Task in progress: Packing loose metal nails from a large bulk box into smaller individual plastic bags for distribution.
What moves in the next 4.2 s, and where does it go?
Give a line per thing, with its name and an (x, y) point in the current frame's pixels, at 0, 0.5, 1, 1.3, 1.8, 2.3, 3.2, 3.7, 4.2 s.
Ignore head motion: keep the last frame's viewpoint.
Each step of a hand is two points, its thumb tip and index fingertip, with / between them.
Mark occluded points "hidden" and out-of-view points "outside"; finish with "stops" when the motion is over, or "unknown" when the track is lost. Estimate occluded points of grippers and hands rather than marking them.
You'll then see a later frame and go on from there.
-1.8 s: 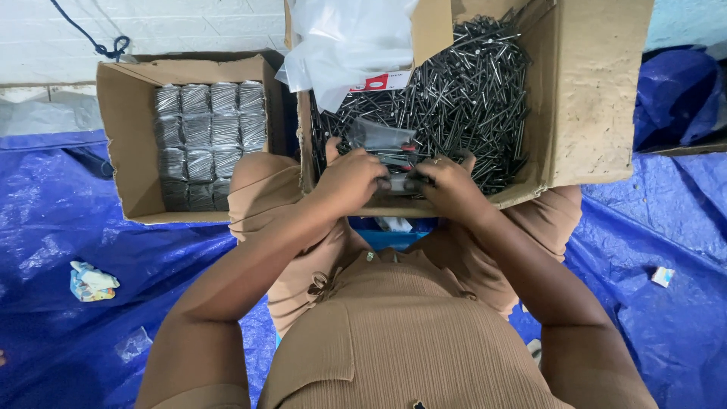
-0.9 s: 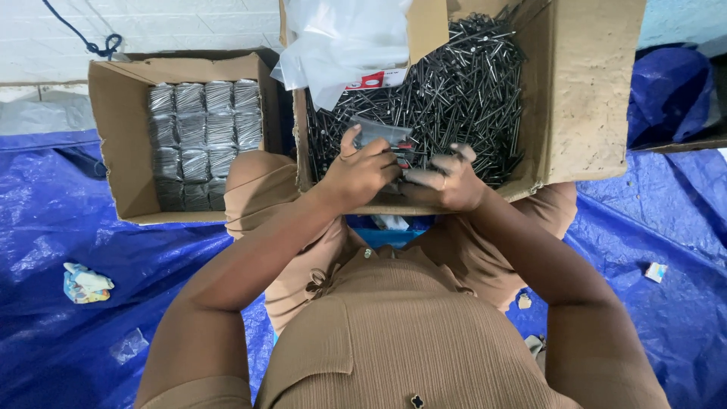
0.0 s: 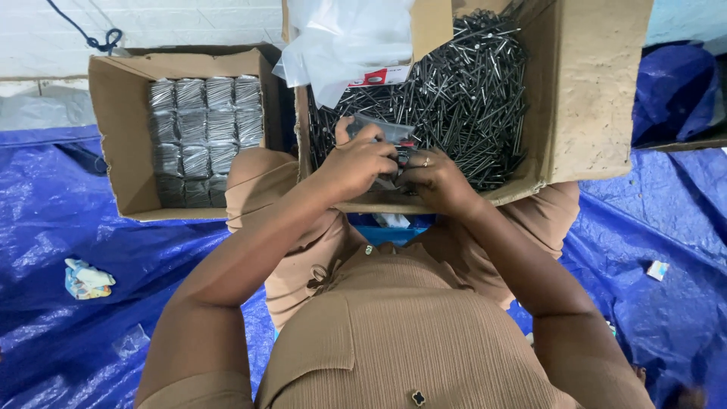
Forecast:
red and silver stapler: (402, 145) (402, 145) (402, 145) (402, 145) (402, 145) (402, 145) (380, 131) (436, 125) (416, 155)
left hand: (382, 160)/(392, 170) (397, 177)/(392, 168) (392, 189)/(391, 156) (376, 182)/(382, 160) (373, 182)/(379, 163) (370, 178)/(376, 176) (376, 172)/(385, 173) (379, 165)/(386, 162) (377, 162)/(379, 164)
right hand: (398, 186)/(403, 184) (399, 197)/(397, 195) (408, 178)/(406, 180) (406, 178)/(401, 168) (403, 182)/(402, 178) (400, 183)/(399, 176) (389, 147)/(385, 137) (444, 125)/(441, 109) (410, 167)/(419, 146)

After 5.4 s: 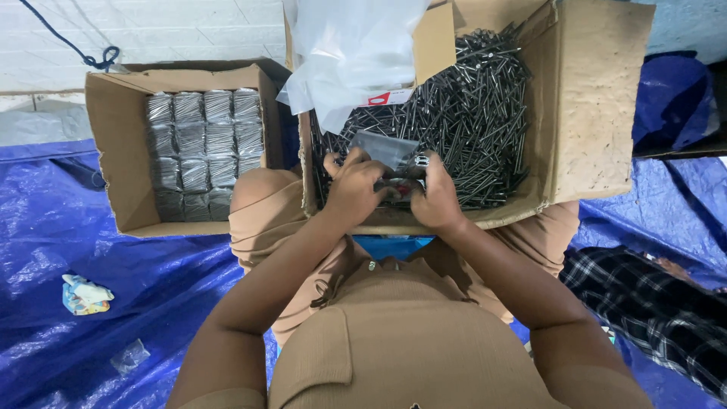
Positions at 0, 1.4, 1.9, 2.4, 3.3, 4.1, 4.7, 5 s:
clear plastic bag filled with nails: (394, 191) (398, 188) (393, 175) (403, 155) (382, 158) (344, 114) (373, 69) (372, 103)
red and silver stapler: (404, 183) (431, 135) (419, 132) (419, 132) (419, 132) (419, 132) hidden hidden
left hand: (387, 185)/(385, 179) (387, 185)/(388, 176) (387, 167)/(390, 164) (391, 156)/(377, 139) (388, 188)/(381, 131) (390, 173)/(404, 102) (367, 133)/(381, 72) (355, 141)/(370, 93)
right hand: (409, 181)/(417, 153) (430, 150)/(438, 126) (403, 192)/(402, 159) (415, 166)/(413, 151) (396, 195)/(397, 130) (385, 176)/(415, 91) (395, 121)/(391, 70) (379, 133)/(382, 99)

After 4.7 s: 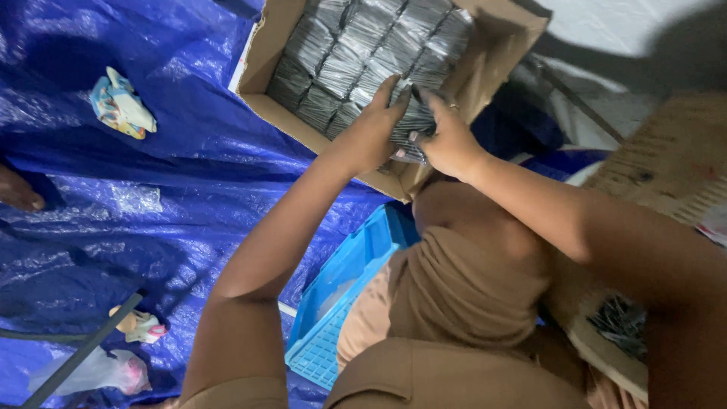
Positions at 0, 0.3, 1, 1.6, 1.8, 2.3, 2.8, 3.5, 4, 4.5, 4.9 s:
clear plastic bag filled with nails: (411, 125) (401, 133) (402, 146) (332, 236) stops
empty clear plastic bag: (404, 166) (404, 166) (404, 166) (404, 166) (404, 166) (404, 166) (453, 174) (465, 168) (458, 178) (459, 168) (465, 178)
left hand: (389, 148)/(409, 91) (377, 153)/(395, 108) (398, 172)/(393, 128) (374, 168)/(373, 161) (388, 161)/(384, 153) (474, 186)/(472, 174) (435, 159)/(447, 147) (465, 205)/(461, 136) (443, 149)/(428, 123) (451, 170)/(450, 167) (462, 171)/(464, 168)
right hand: (419, 139)/(419, 89) (401, 147)/(407, 113) (399, 155)/(391, 136) (390, 161)/(387, 159) (405, 167)/(385, 141) (498, 195)/(488, 165) (472, 171)/(462, 166) (478, 153)/(472, 163) (470, 177)/(468, 165) (457, 183)/(456, 168) (476, 181)/(459, 165)

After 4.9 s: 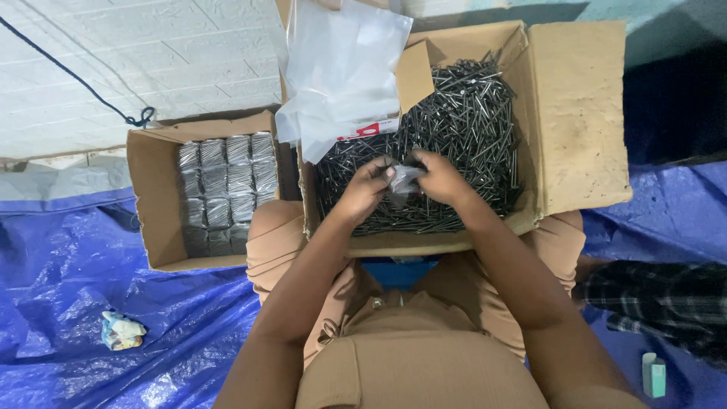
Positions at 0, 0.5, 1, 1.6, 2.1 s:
left hand: (398, 172)/(400, 169) (391, 173)/(389, 158) (389, 179)/(391, 180) (400, 181)/(412, 167) (396, 180)/(406, 165)
right hand: (422, 180)/(404, 168) (412, 189)/(396, 160) (406, 177)/(404, 168) (412, 183)/(407, 171) (412, 182)/(407, 174)

